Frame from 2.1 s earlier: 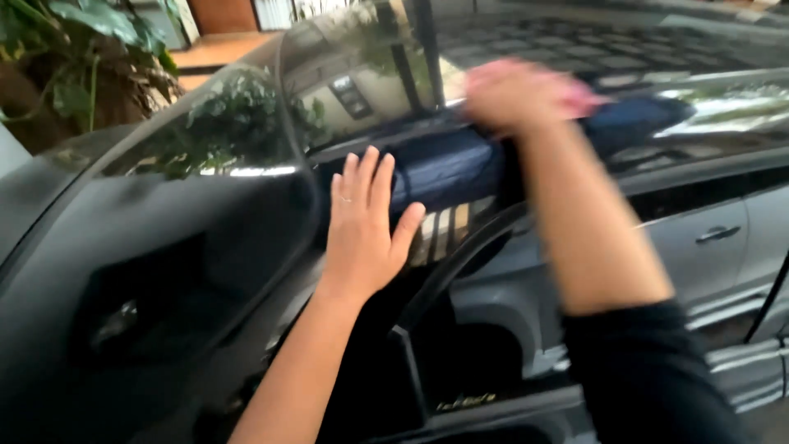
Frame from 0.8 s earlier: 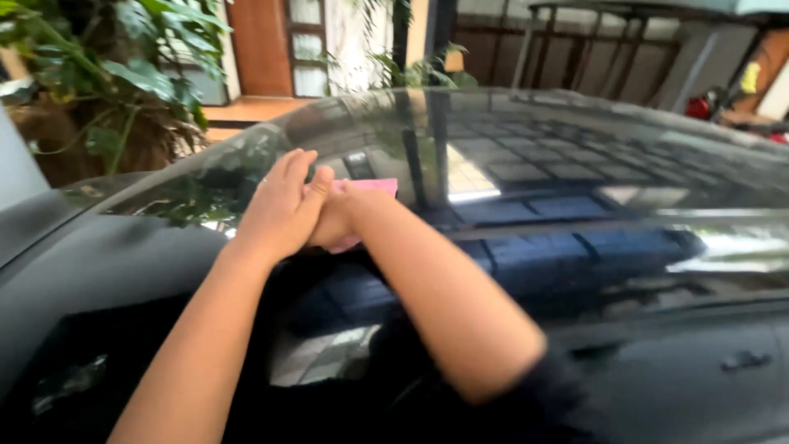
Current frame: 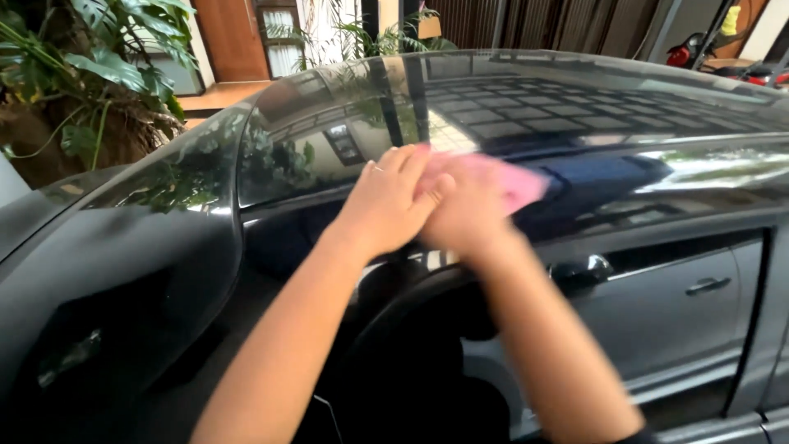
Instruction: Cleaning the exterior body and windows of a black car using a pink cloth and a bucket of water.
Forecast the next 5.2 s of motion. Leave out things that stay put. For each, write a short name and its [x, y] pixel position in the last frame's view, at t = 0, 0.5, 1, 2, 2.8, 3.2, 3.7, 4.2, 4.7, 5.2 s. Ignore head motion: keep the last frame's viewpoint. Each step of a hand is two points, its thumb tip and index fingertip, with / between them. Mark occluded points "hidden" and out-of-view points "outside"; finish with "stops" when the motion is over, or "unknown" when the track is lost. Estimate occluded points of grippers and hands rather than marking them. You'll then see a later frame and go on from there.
pink cloth: [487, 183] [580, 226] [340, 366] outside outside outside outside outside outside [410, 400]
left hand: [446, 186]/[427, 151] [425, 296]/[401, 241] [327, 392]/[298, 339] outside outside outside outside outside outside outside/[369, 438]
right hand: [409, 197]/[410, 178] [546, 233]/[580, 193] [303, 408]/[292, 366] outside outside/[446, 443] outside/[485, 443] outside outside outside/[497, 430] [383, 426]/[376, 390]

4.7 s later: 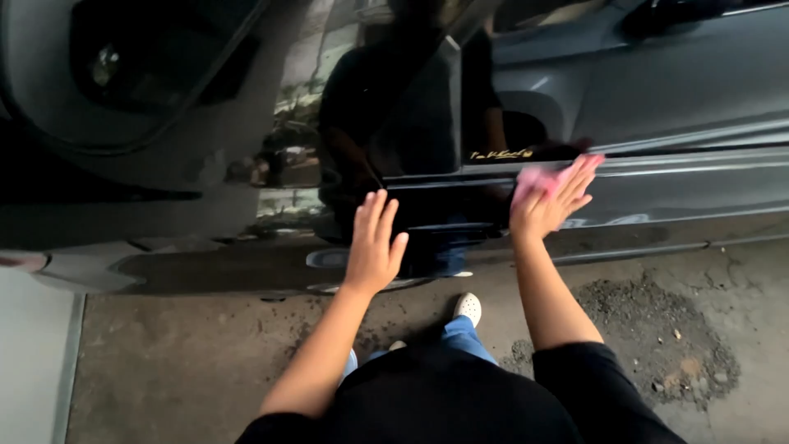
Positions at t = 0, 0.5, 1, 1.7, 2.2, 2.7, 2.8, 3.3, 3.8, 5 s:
pink cloth: [550, 183] [495, 122] outside [676, 11] [652, 70] outside [457, 48] outside [586, 39] [486, 166]
left hand: [404, 235]/[394, 202] [457, 183]/[454, 145] [458, 161]/[450, 123] [455, 150]/[447, 114] [456, 141]/[449, 103] [459, 114]/[442, 70] [457, 113]/[440, 68] [462, 121]/[452, 79] [471, 139]/[468, 100] [444, 207]/[440, 179]
right hand: [550, 180]/[583, 158] [462, 146]/[459, 109] outside outside [630, 71]/[683, 25] [452, 15]/outside [436, 77]/[421, 26] outside [562, 88]/[587, 1] [461, 169]/[498, 137]

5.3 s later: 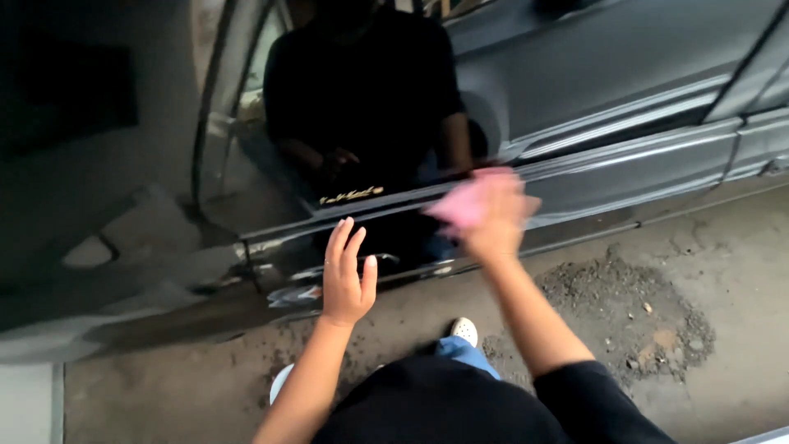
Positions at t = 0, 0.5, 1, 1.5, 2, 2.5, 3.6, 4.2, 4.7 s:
pink cloth: [475, 202] [404, 248] [344, 234] [354, 294] [236, 316] [319, 313] [408, 260] [483, 255] [346, 324]
left hand: [371, 258]/[360, 230] [351, 305]/[340, 281] [311, 331]/[290, 308] [284, 364]/[259, 348] [248, 391]/[223, 376] [254, 400]/[236, 384] [405, 330]/[403, 314] [407, 325]/[402, 306] [326, 408]/[315, 394]
right hand: [448, 226]/[486, 175] [401, 260]/[399, 227] [323, 248]/[344, 198] [366, 295]/[339, 285] [252, 319]/[216, 314] [332, 315]/[300, 318] [402, 274]/[398, 235] [506, 234]/[510, 216] [355, 305]/[346, 308]

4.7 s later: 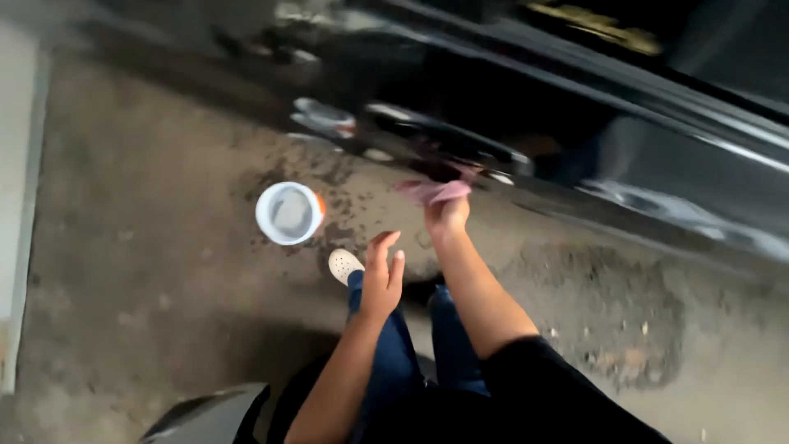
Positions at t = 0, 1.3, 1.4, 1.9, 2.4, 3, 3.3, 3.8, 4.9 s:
pink cloth: [436, 190] [315, 225] [321, 224] [353, 243] [357, 248] [346, 239] [313, 235] [238, 227] [179, 230]
left hand: [400, 252]/[396, 233] [313, 241]/[320, 239] [316, 244]/[327, 242] [344, 244]/[352, 243] [341, 237]/[354, 245] [337, 236]/[347, 238] [328, 237]/[339, 242] [228, 234]/[254, 234] [152, 228]/[171, 232]
right hand: [458, 179]/[449, 175] [318, 236]/[310, 229] [319, 236]/[322, 222] [350, 242]/[348, 238] [354, 236]/[352, 240] [342, 231]/[347, 232] [334, 232]/[336, 241] [227, 223]/[226, 217] [161, 227]/[158, 224]

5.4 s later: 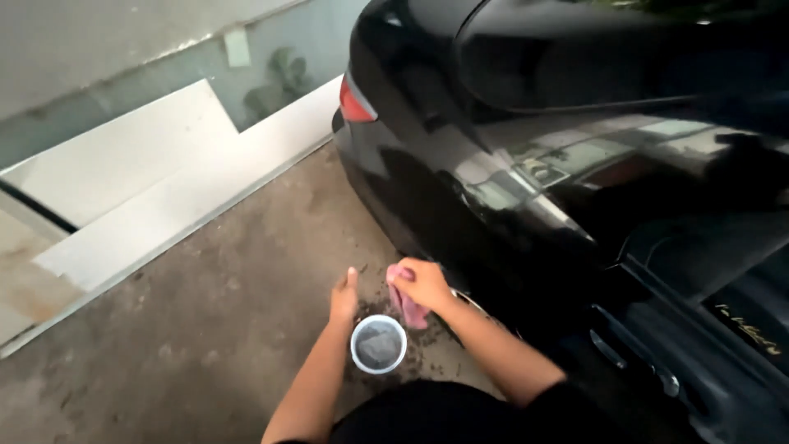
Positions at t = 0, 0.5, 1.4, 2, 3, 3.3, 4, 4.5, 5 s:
pink cloth: [407, 294] [420, 289] [520, 303] [587, 291] outside outside hidden hidden hidden
left hand: [352, 262]/[358, 270] [419, 275]/[420, 279] [504, 266]/[505, 268] [599, 284]/[597, 267] [765, 430]/outside outside outside unknown
right hand: [390, 277]/[395, 271] [421, 295]/[414, 284] [554, 306]/[545, 294] [577, 301]/[571, 290] outside outside unknown

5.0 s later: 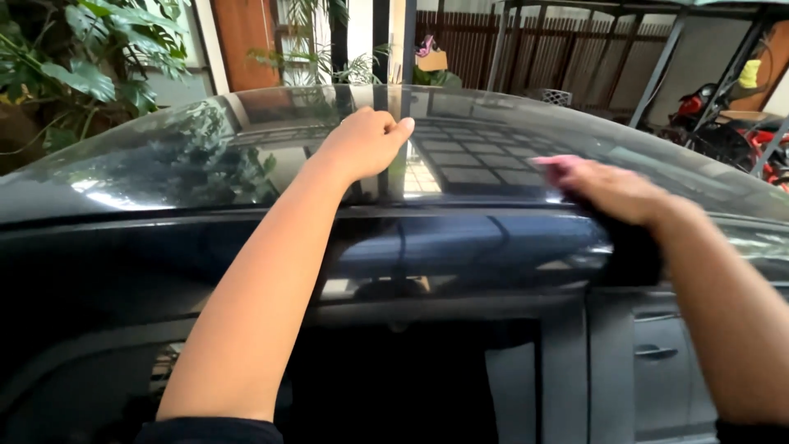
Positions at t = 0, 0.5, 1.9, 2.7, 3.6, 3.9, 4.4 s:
pink cloth: [565, 170] [437, 147] [341, 219] [621, 173] [614, 193] [561, 341] [539, 284]
left hand: [409, 122]/[391, 145] [372, 133]/[359, 152] [368, 128]/[350, 147] [556, 176]/[533, 182] [595, 215]/[580, 184] [568, 285]/[565, 248] [551, 368]/[549, 329]
right hand: [566, 178]/[544, 161] [417, 151]/[419, 161] [327, 226]/[299, 208] [614, 182]/[621, 177] [591, 210]/[612, 172] [521, 353]/[525, 317] [502, 301]/[520, 263]

